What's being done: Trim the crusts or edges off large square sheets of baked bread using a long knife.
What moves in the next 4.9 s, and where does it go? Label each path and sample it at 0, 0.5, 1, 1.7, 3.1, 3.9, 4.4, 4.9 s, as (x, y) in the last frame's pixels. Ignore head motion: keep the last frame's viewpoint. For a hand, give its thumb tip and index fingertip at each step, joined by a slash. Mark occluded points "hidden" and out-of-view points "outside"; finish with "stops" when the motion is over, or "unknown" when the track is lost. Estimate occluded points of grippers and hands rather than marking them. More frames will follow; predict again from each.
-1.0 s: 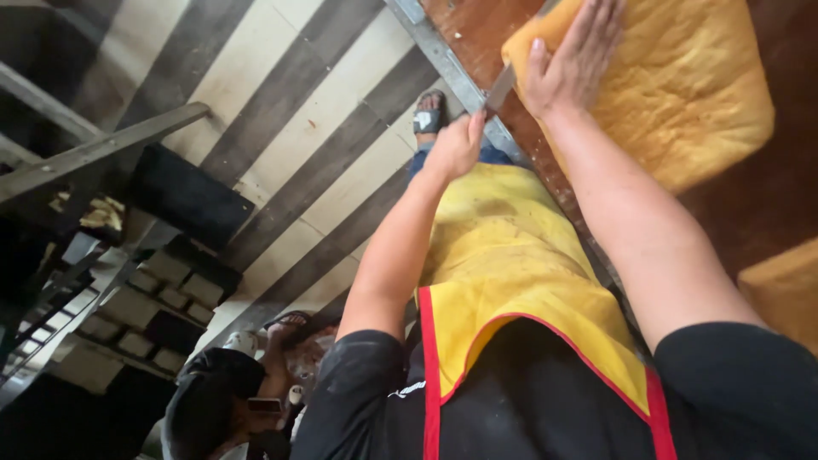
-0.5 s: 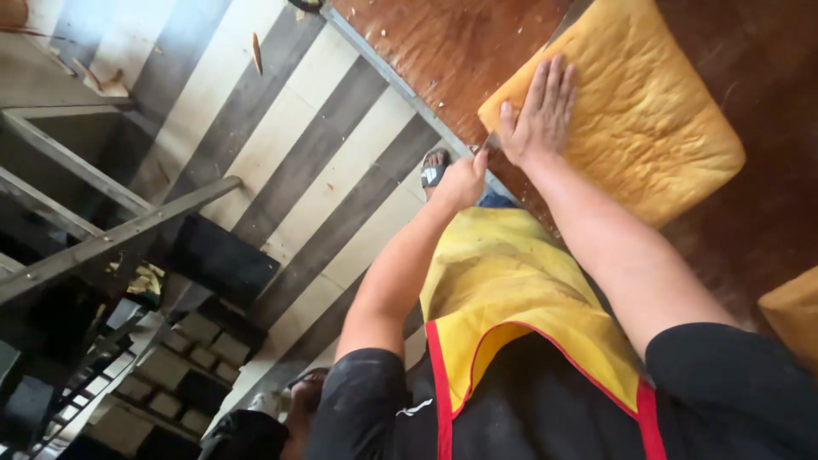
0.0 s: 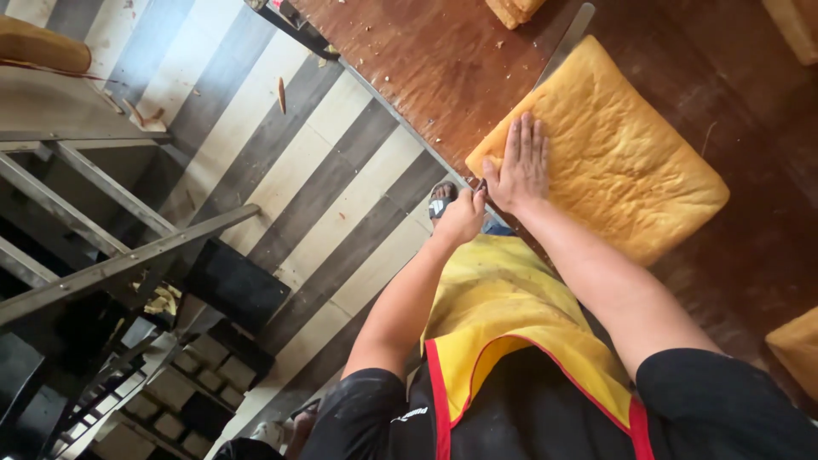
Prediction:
long knife with wooden handle: (482, 187) (476, 181) (477, 188) (481, 202) (487, 209) (488, 210) (504, 224) (492, 230)
large square golden bread sheet: (598, 156) (592, 165) (606, 165) (595, 164) (594, 175) (603, 173) (615, 178) (594, 172)
left hand: (481, 193)/(474, 202) (467, 195)/(473, 168) (471, 201)/(475, 173) (466, 229)/(474, 200) (481, 219)/(487, 203) (479, 224)/(486, 200) (495, 236)/(504, 209) (463, 268)/(471, 243)
right hand: (487, 159)/(522, 117) (528, 121)/(574, 81) (533, 126)/(570, 85) (527, 131)/(555, 87) (524, 144)/(545, 104) (491, 188)/(513, 147) (496, 187)/(516, 146) (519, 215)/(553, 173)

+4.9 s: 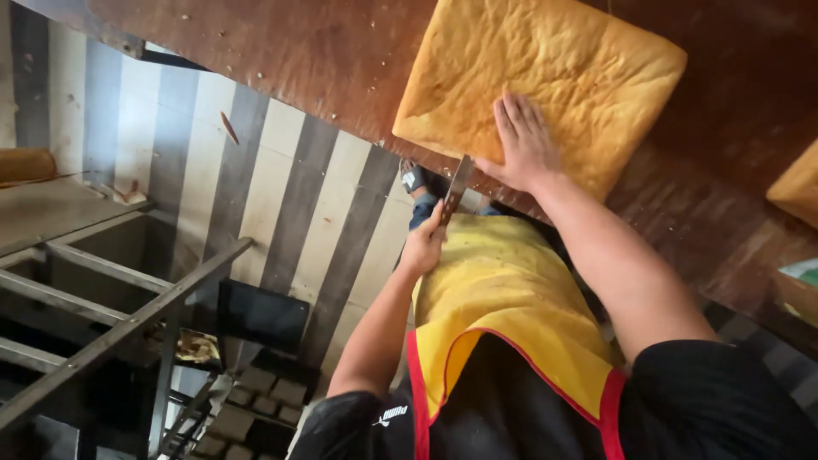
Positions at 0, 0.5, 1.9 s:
long knife with wooden handle: (459, 183) (462, 173) (490, 167)
left hand: (441, 230)/(442, 202) (439, 242)/(440, 215) (482, 203)/(476, 170)
right hand: (476, 159)/(497, 102) (491, 153)/(506, 105) (490, 137)/(484, 107)

